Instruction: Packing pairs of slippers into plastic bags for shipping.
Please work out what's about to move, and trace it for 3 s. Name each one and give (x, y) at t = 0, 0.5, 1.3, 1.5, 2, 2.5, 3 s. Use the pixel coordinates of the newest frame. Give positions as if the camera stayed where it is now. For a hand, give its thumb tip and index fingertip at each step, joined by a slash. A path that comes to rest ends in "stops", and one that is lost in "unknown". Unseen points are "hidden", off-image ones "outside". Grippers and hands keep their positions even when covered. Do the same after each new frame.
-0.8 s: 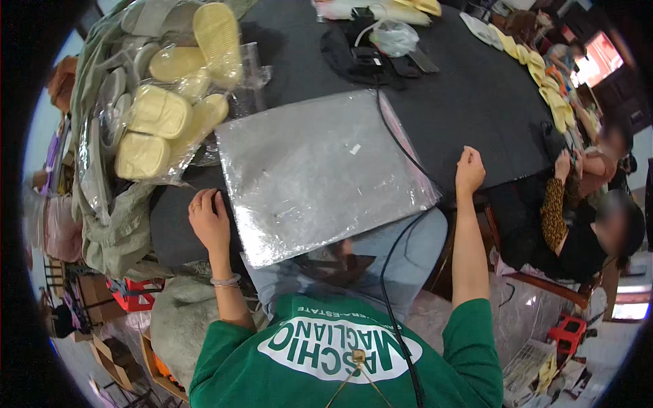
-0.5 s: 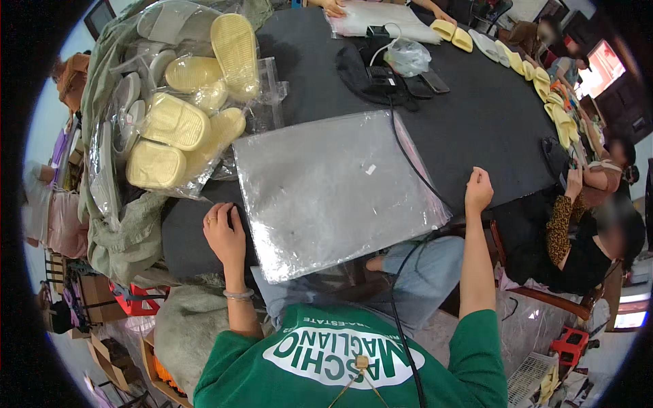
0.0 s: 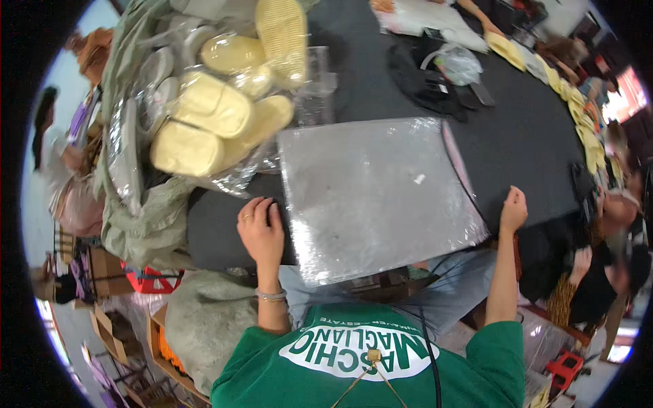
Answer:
pair of yellow slippers in a clear plastic bag: (201, 125) (201, 125) (198, 117) (173, 109) (398, 176) (407, 172) (389, 167)
left hand: (274, 206)/(270, 201) (271, 190)/(241, 187) (171, 133)/(171, 120) (109, 28)/(106, 30) outside (375, 211)/(390, 184) (314, 218)/(299, 203)
right hand: (515, 190)/(514, 188) (513, 188)/(514, 185) (506, 188)/(506, 184) (508, 189)/(508, 184) (443, 220)/(469, 158) (438, 220)/(418, 217) (477, 193)/(479, 179)

